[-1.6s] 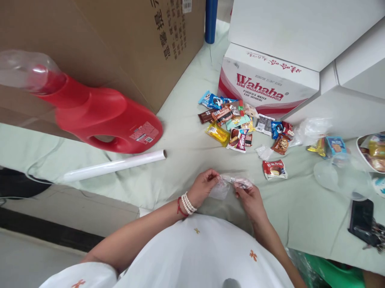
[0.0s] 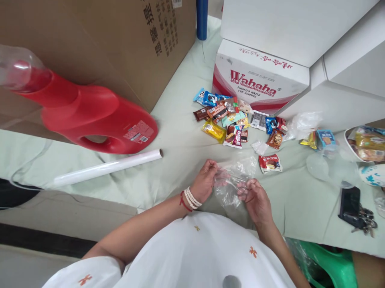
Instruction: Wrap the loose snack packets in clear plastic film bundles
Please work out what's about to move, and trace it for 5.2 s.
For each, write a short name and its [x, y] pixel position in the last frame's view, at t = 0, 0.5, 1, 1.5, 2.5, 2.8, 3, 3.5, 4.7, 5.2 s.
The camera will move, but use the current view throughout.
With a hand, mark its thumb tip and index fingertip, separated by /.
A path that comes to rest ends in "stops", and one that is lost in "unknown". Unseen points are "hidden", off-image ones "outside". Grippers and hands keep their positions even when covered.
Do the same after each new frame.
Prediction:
clear plastic film sheet: [233, 181] [222, 188] [234, 183] [233, 176] [219, 176] [226, 185] [222, 189] [213, 187] [224, 186] [215, 183]
left hand: [221, 164]/[216, 167] [218, 170]/[213, 176] [219, 173]/[214, 175] [209, 168]/[205, 171] [223, 177]/[219, 171] [206, 180]/[197, 178] [196, 185]/[184, 182] [189, 183]/[184, 163] [194, 168]/[202, 168] [197, 188]/[203, 164]
right hand: [251, 183]/[248, 185] [232, 181]/[232, 184] [251, 192]/[251, 195] [265, 182]/[261, 182] [234, 195]/[237, 197] [253, 189]/[256, 191] [248, 195]/[251, 198] [239, 170]/[241, 169] [260, 194]/[259, 192] [266, 173]/[262, 159]

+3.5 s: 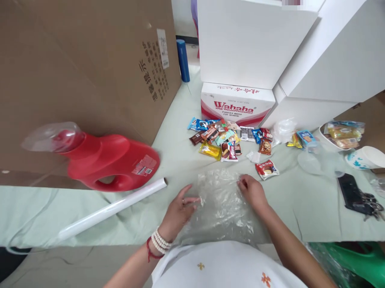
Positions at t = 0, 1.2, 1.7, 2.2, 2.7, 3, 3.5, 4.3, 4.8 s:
clear plastic film sheet: [221, 204] [232, 200] [223, 200] [225, 198] [217, 200] [219, 193] [217, 181] [219, 187] [223, 192]
red snack packet: [266, 170] [266, 170] [266, 169] [266, 174] [222, 190] [222, 190] [222, 190] [220, 188] [220, 191]
left hand: [199, 204]/[190, 186] [200, 189]/[208, 187] [207, 209]/[208, 183] [207, 207]/[208, 185] [187, 241]/[195, 221] [186, 221]/[190, 223] [178, 188]/[182, 180] [214, 202]/[221, 199] [204, 187]/[200, 187]
right hand: [242, 181]/[243, 180] [267, 201]/[266, 200] [266, 179]/[259, 167] [271, 184]/[268, 172] [241, 228]/[234, 210] [249, 222]/[243, 224] [236, 173]/[230, 170] [227, 199]/[217, 196] [227, 201]/[213, 199]

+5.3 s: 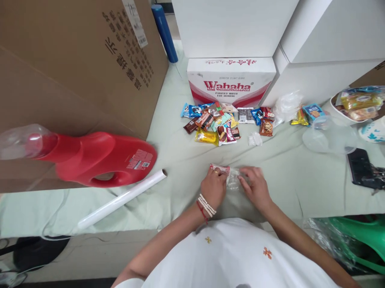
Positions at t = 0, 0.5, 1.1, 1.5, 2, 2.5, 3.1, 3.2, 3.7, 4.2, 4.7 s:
clear plastic film sheet: [227, 176] [223, 172] [245, 182] [295, 131] stops
red snack packet: [222, 172] [223, 171] [245, 181] [295, 131] stops
clear plastic film sheet: [256, 139] [256, 139] [256, 139] [256, 139] [256, 139] [255, 137] [234, 177] [235, 178] [225, 177] stops
left hand: [224, 178]/[229, 177] [220, 174]/[217, 167] [237, 201]/[246, 179] [204, 203]/[209, 194] unknown
right hand: [239, 179]/[236, 172] [226, 175]/[220, 178] [249, 182]/[242, 173] [295, 133]/[300, 129] unknown

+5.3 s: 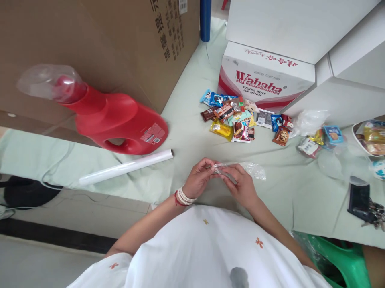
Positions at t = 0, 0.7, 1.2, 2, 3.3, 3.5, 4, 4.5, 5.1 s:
clear plastic film sheet: [238, 170] [228, 175] [223, 172] [230, 171] [231, 175] [230, 168] [227, 161] [232, 185] [236, 170]
left hand: [216, 167]/[213, 169] [224, 171]/[220, 176] [223, 171]/[220, 172] [228, 174]/[224, 176] [222, 166]/[220, 168] [215, 159]/[213, 164] [202, 161]/[204, 163] [231, 168]/[223, 169] [228, 173]/[220, 173]
right hand: [226, 177]/[223, 174] [226, 172]/[227, 174] [226, 173]/[228, 172] [236, 171]/[238, 170] [241, 174]/[241, 175] [241, 177]/[241, 176] [246, 165]/[245, 166] [243, 176]/[241, 176] [256, 184]/[254, 185]

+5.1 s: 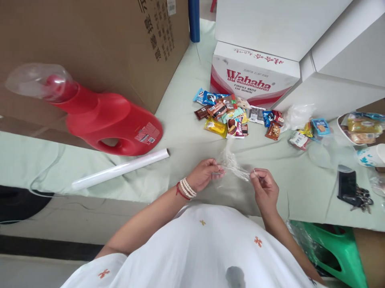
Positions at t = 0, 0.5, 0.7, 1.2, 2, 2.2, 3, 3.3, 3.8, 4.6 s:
clear plastic film sheet: [232, 166] [228, 169] [225, 170] [227, 171] [221, 174] [220, 170] [235, 169] [234, 169] [234, 166] [228, 173]
left hand: [224, 167]/[216, 168] [220, 165]/[218, 165] [222, 162]/[219, 167] [206, 155]/[208, 162] [206, 163]/[214, 162] [200, 158]/[205, 157] [212, 168]/[215, 153] [206, 170]/[211, 155] [208, 144]/[207, 145] [216, 179]/[220, 160]
right hand: [251, 176]/[250, 177] [238, 169]/[240, 166] [230, 168]/[232, 173] [256, 168]/[255, 172] [228, 161]/[230, 166] [241, 153]/[241, 158] [260, 148]/[259, 154] [273, 147]/[271, 150] [216, 189]/[214, 191] [239, 144]/[237, 143]

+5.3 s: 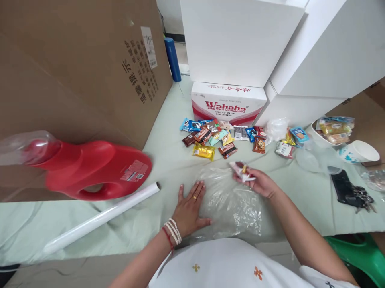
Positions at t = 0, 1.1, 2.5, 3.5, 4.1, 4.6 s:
clear plastic film sheet: [229, 202] [228, 197] [226, 201] [218, 183] [217, 182] [220, 185]
white and maroon chocolate pie packet: [242, 172] [281, 179] [223, 187] [222, 191] [224, 188] [220, 185]
left hand: [212, 221]/[206, 186] [218, 207]/[214, 182] [206, 200]/[203, 181] [191, 195]/[191, 202] [213, 199]/[220, 189] [206, 197]/[214, 193]
right hand: [248, 167]/[242, 166] [283, 180]/[276, 175] [228, 196]/[220, 181] [244, 191]/[239, 193] [221, 170]/[219, 163] [229, 195]/[215, 190]

